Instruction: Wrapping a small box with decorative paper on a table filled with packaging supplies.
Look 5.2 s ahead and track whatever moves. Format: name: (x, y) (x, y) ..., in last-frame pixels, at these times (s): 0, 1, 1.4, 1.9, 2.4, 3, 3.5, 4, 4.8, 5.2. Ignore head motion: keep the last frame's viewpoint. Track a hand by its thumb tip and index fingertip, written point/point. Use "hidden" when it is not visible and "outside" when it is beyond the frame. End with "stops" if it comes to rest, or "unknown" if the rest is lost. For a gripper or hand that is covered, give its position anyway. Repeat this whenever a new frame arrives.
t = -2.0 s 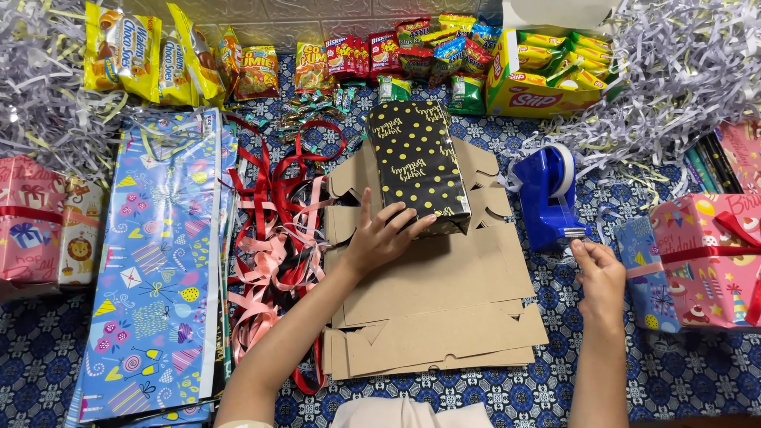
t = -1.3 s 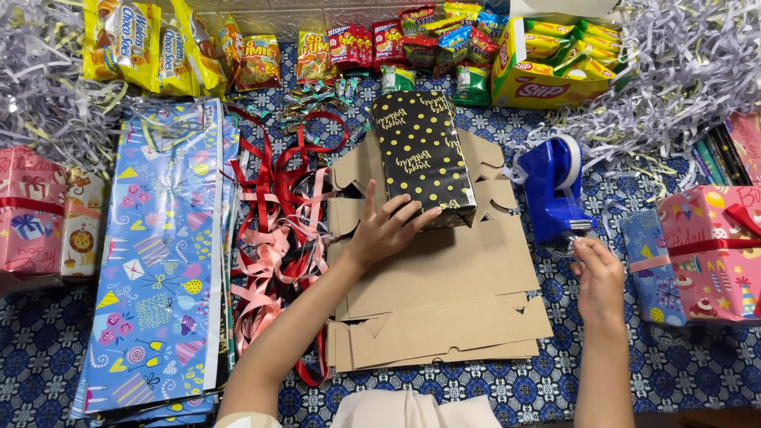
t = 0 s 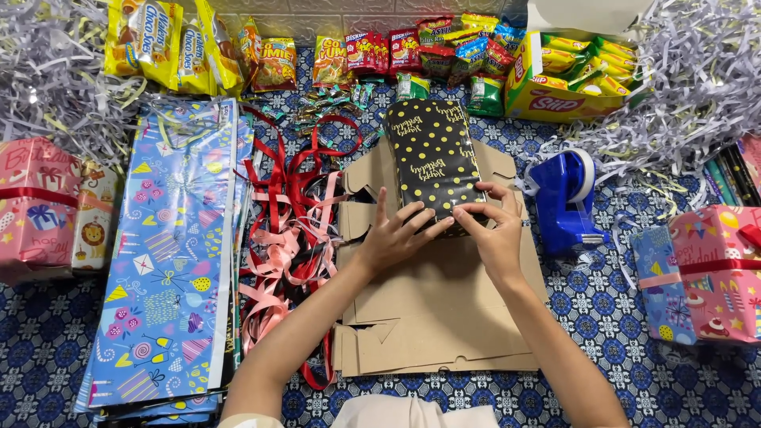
box wrapped in black and gold birthday paper: (435, 166) (436, 170) (429, 164) (434, 150) (455, 192) (430, 168) (435, 165) (430, 167) (427, 167) (433, 172)
left hand: (432, 234)/(451, 220) (438, 229)/(454, 233) (436, 233)/(451, 231) (405, 208)/(386, 169) (407, 201)/(394, 173) (386, 197)/(390, 155) (396, 202)/(389, 172) (388, 194)/(381, 154) (413, 187)/(378, 160) (416, 191)/(384, 146)
right hand: (454, 213)/(458, 205) (455, 213)/(479, 173) (451, 199)/(481, 167) (449, 190)/(472, 162) (459, 192)/(489, 170) (475, 192)/(472, 159) (473, 195)/(480, 155) (474, 199)/(466, 158) (454, 208)/(473, 149) (441, 207)/(479, 154)

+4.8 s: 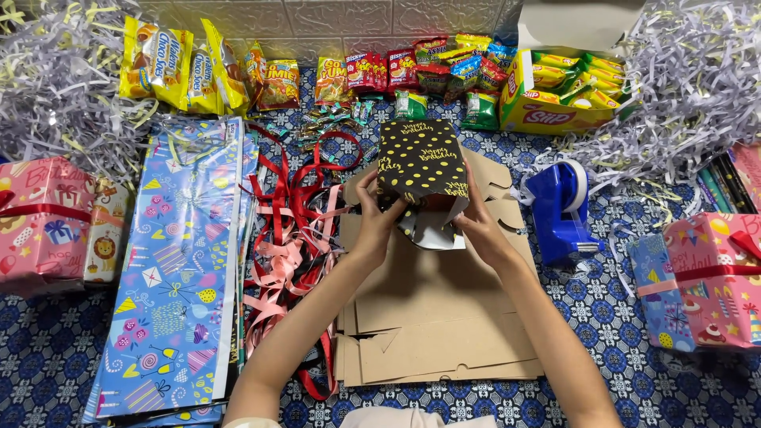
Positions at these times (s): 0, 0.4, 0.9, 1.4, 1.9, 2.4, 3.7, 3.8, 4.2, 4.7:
box wrapped in black and gold birthday paper: (423, 178) (429, 184) (430, 184) (435, 184) (440, 181) (436, 176) stops
left hand: (410, 197)/(377, 173) (413, 202)/(382, 159) (419, 206)/(384, 157) (428, 210)/(391, 164) (400, 220)/(402, 216) (421, 230)/(417, 195) (431, 255)/(425, 237) (432, 255)/(425, 236) (425, 261)/(426, 242) (426, 260)/(428, 246)
right hand: (449, 217)/(467, 161) (437, 216)/(473, 166) (437, 213)/(476, 166) (435, 216)/(474, 155) (443, 211)/(480, 159) (442, 212)/(477, 165) (457, 257)/(444, 243) (452, 255)/(440, 243) (455, 256)/(437, 246) (465, 251)/(473, 228)

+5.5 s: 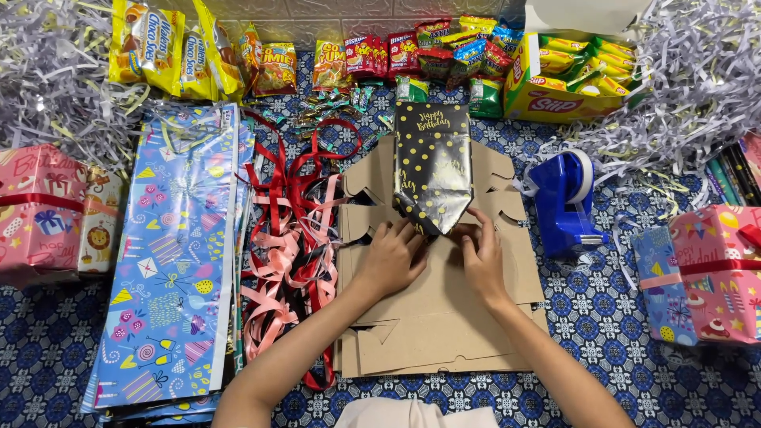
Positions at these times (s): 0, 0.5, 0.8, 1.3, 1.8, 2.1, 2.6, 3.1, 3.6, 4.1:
left hand: (427, 254)/(421, 239) (426, 252)/(420, 239) (425, 251)/(423, 242) (424, 248)/(424, 241) (385, 230)/(398, 229) (394, 214)/(415, 203) (427, 202)/(437, 197) (427, 207)/(432, 205) (434, 229)/(439, 224) (436, 231)/(436, 222)
right hand: (464, 243)/(466, 211) (459, 251)/(437, 240) (464, 251)/(439, 243) (481, 235)/(463, 224) (476, 197)/(449, 179) (469, 197)/(454, 188) (462, 201)/(461, 193) (458, 191)/(457, 194) (462, 202)/(451, 211) (447, 201)/(448, 209)

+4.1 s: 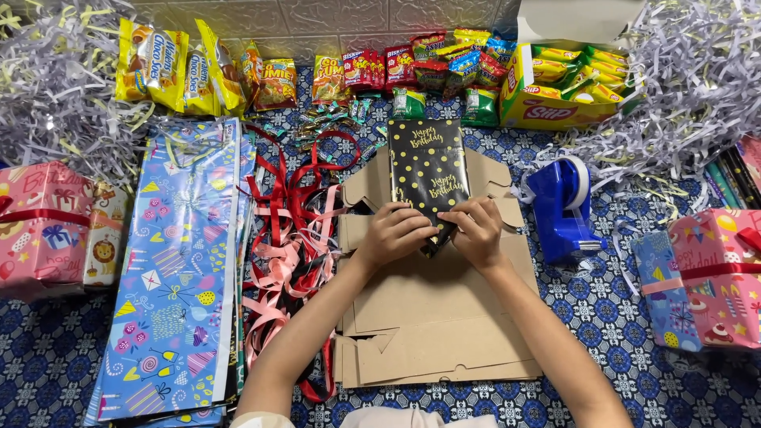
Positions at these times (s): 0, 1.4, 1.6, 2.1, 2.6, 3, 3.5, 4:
left hand: (434, 238)/(434, 229) (413, 212)/(426, 203) (402, 215)/(407, 214) (412, 222)/(418, 217) (421, 224)/(426, 214) (405, 221)/(421, 195) (427, 243)/(412, 227) (424, 225)/(418, 219)
right hand: (445, 209)/(446, 216) (438, 231)/(432, 230) (432, 237)/(426, 236) (445, 222)/(442, 213) (440, 252)/(440, 246) (426, 244)/(434, 243) (456, 218)/(459, 219) (443, 221)/(449, 222)

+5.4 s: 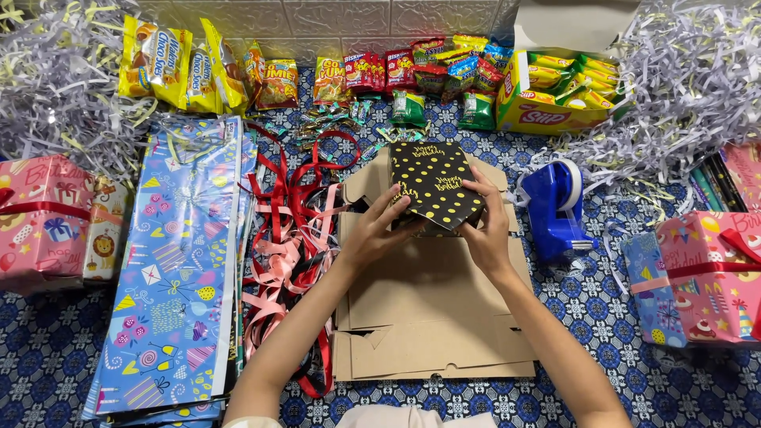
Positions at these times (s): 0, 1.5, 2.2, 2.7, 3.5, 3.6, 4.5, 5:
left hand: (419, 227)/(427, 225) (425, 228)/(425, 230) (425, 226)/(422, 227) (412, 234)/(417, 232) (416, 242)/(412, 218) (413, 247)/(413, 212) (418, 237)/(421, 235) (415, 235)/(430, 231)
right hand: (455, 217)/(467, 184) (460, 222)/(452, 229) (453, 226)/(444, 233) (437, 232)/(431, 235) (446, 249)/(428, 240) (447, 248)/(429, 239) (445, 240)/(434, 234) (445, 242)/(436, 243)

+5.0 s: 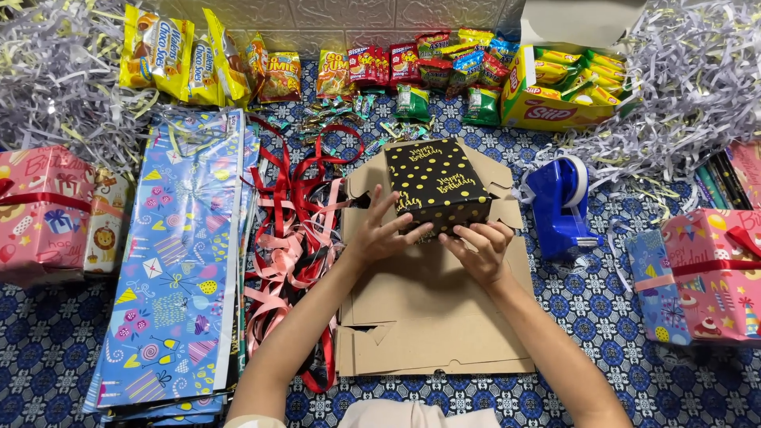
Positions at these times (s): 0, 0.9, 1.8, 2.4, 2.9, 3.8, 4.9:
strip of clear tape: hidden (584, 224) (588, 237) (579, 253) (522, 252) (456, 234) (452, 233)
left hand: (420, 230)/(435, 227) (431, 240)/(439, 228) (431, 242)/(438, 229) (428, 228)/(441, 226) stops
right hand: (450, 238)/(441, 239) (630, 213)/(587, 225) (597, 247)/(594, 248) (579, 262)/(578, 264) (524, 262)/(525, 249) (448, 235)/(476, 237) (447, 236)/(475, 238)

